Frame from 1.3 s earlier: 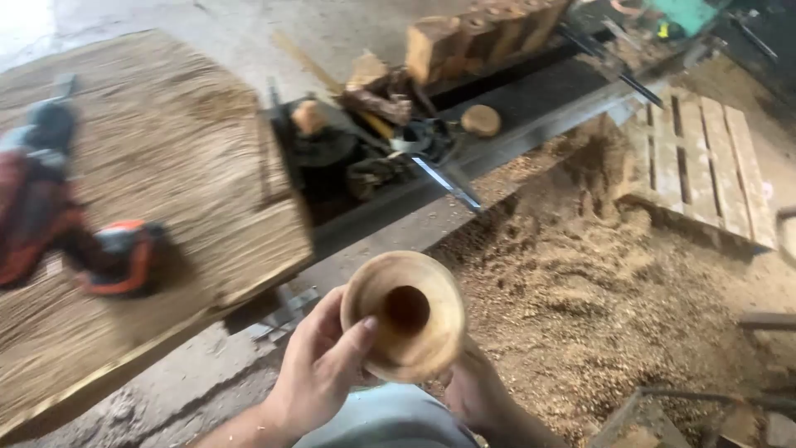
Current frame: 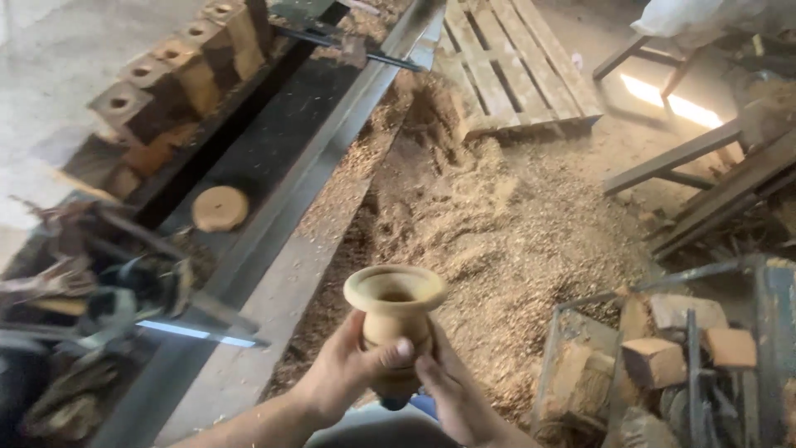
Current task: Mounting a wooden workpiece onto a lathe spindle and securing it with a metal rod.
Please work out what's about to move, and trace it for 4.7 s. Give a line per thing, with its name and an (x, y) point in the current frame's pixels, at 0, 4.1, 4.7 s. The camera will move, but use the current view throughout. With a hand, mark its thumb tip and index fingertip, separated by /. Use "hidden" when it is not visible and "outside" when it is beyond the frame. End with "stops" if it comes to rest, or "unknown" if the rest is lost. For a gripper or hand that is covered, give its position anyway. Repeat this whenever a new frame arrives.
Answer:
turned wooden vase: (396, 326) outside outside
left hand: (408, 348)/(402, 315) outside outside
right hand: (421, 354)/(404, 304) outside outside

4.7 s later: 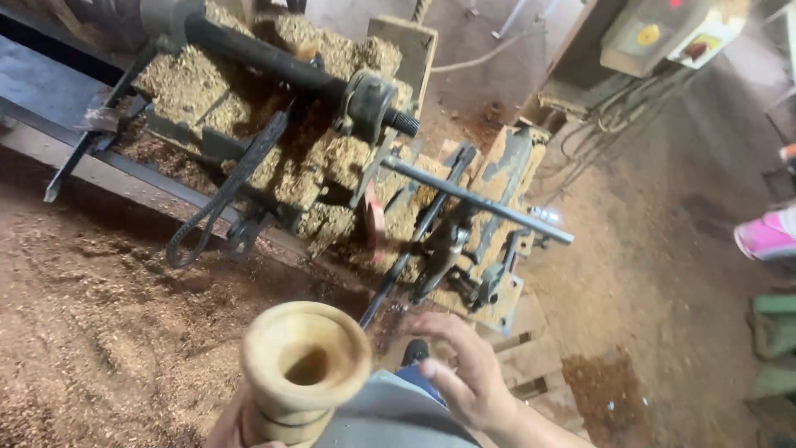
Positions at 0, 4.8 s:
metal tool rest bar: (479, 200) (433, 237)
right hand: (424, 363)/(410, 334) (434, 257)/(469, 276)

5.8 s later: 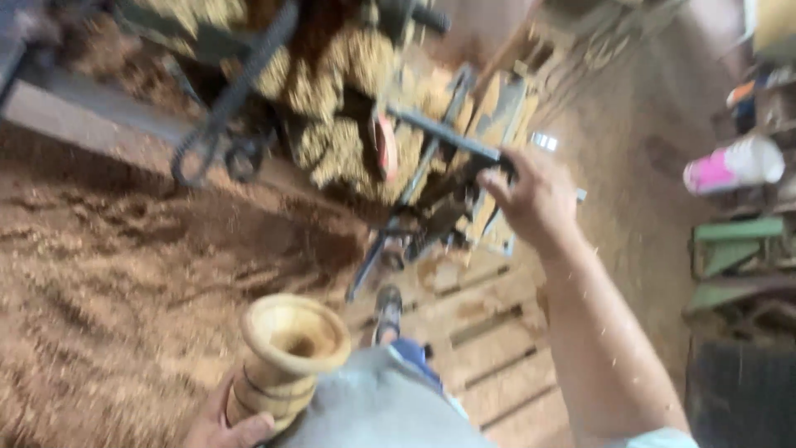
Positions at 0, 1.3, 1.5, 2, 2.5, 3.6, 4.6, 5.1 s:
turned wooden vase: (286, 361) (377, 275) (464, 202) (595, 52) (545, 49) (520, 47) stops
metal tool rest bar: (483, 151) (512, 179) stops
left hand: (268, 420)/(265, 361) (363, 271)/(323, 225) (439, 284)/(413, 159) (567, 80)/outside (529, 25)/(497, 34) (508, 9)/(431, 38) (518, 1)/(433, 50) (495, 12)/(431, 47)
right hand: (479, 172)/(500, 151) (475, 235)/(479, 126) (537, 239)/(564, 99) (617, 137)/(644, 14) (556, 97)/(577, 34) (553, 55)/(552, 23) (532, 54)/(525, 50) (539, 61)/(559, 13)

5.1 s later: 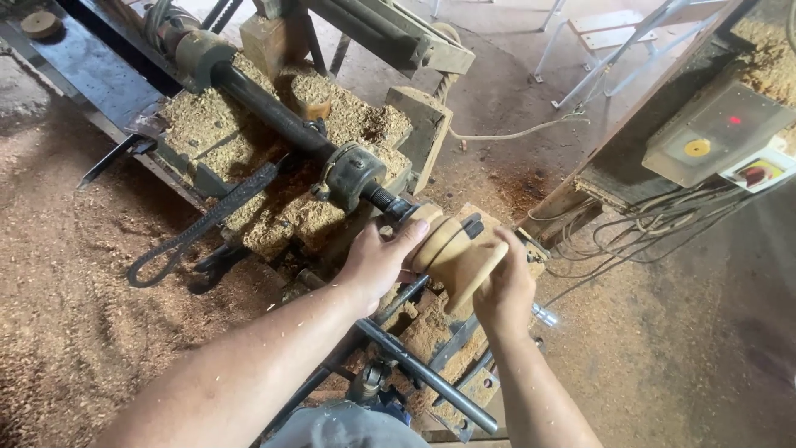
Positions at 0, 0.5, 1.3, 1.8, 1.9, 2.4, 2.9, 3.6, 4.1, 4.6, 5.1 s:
left hand: (411, 223)/(375, 226) (425, 222)/(383, 231) (428, 225)/(408, 232) (418, 220)/(396, 225) (420, 215)/(394, 221) (413, 223)/(371, 226) (420, 225)/(388, 224) (416, 222)/(386, 233) (406, 221)/(380, 231) (402, 222)/(381, 235) (402, 216)/(383, 233)
right hand: (480, 263)/(499, 227) (460, 261)/(442, 270) (463, 267)/(478, 228) (458, 259)/(457, 250) (485, 274)/(506, 223) (479, 269)/(492, 229) (461, 279)/(444, 283) (460, 286)/(487, 238) (442, 312)/(484, 246) (472, 279)/(502, 237) (481, 259)/(465, 261)

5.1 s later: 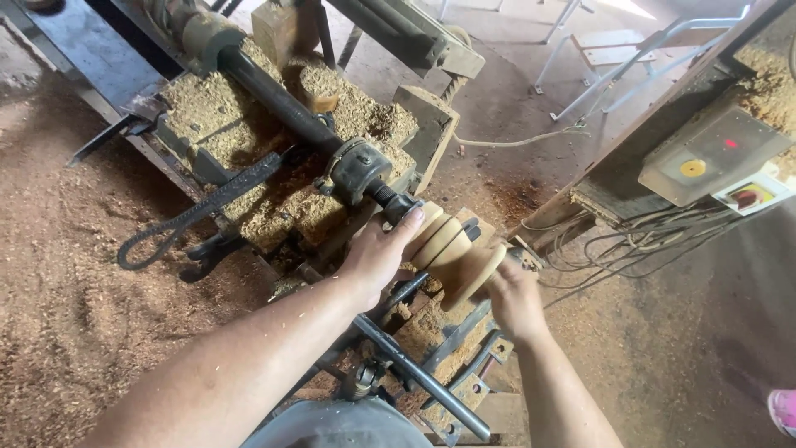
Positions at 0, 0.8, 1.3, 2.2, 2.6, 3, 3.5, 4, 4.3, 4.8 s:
left hand: (411, 212)/(387, 229) (412, 211)/(398, 221) (415, 220)/(368, 216) (411, 209)/(377, 226) (420, 210)/(387, 224) (429, 202)/(401, 218) (439, 202)/(397, 215) (414, 214)/(378, 227) (424, 204)/(393, 225) (425, 210)/(382, 228)
right hand: (485, 261)/(468, 262) (440, 323)/(499, 247) (432, 322)/(491, 246) (475, 271)/(500, 236) (474, 260)/(494, 230) (441, 310)/(495, 247) (439, 308)/(492, 253) (437, 312)/(500, 249) (511, 252)/(500, 233) (502, 261)/(493, 240)

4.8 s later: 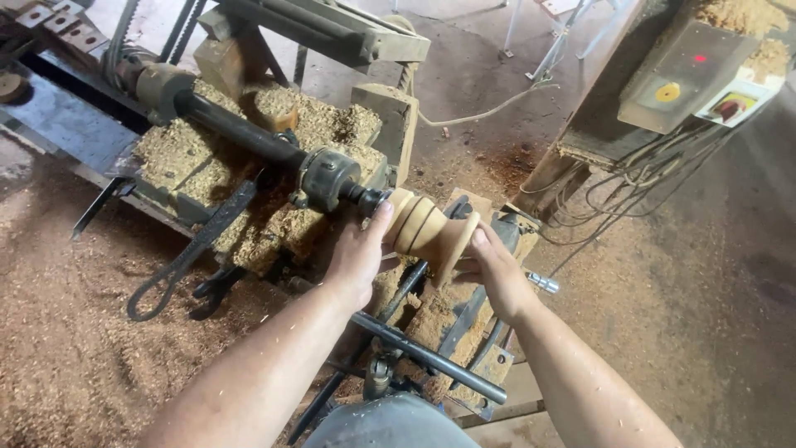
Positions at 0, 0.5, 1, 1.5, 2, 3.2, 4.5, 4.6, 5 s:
turned wooden vase: (429, 233) (424, 231) (423, 231) (421, 228) (413, 229) (415, 236) (420, 230) (409, 230) (411, 237)
left hand: (391, 199)/(362, 226) (382, 198)/(369, 219) (378, 206)/(365, 230) (374, 206)/(364, 222) (343, 223)/(330, 195) (215, 238)/(169, 218) (219, 233)/(173, 214) (216, 235)/(173, 215) (213, 240)/(168, 219)
right hand: (479, 230)/(472, 213) (445, 232)/(458, 193) (439, 233)/(449, 209) (432, 278)/(460, 202) (429, 294)/(444, 224) (466, 223)/(450, 216) (457, 260)/(469, 209) (442, 271)/(453, 228) (427, 255)/(412, 268)

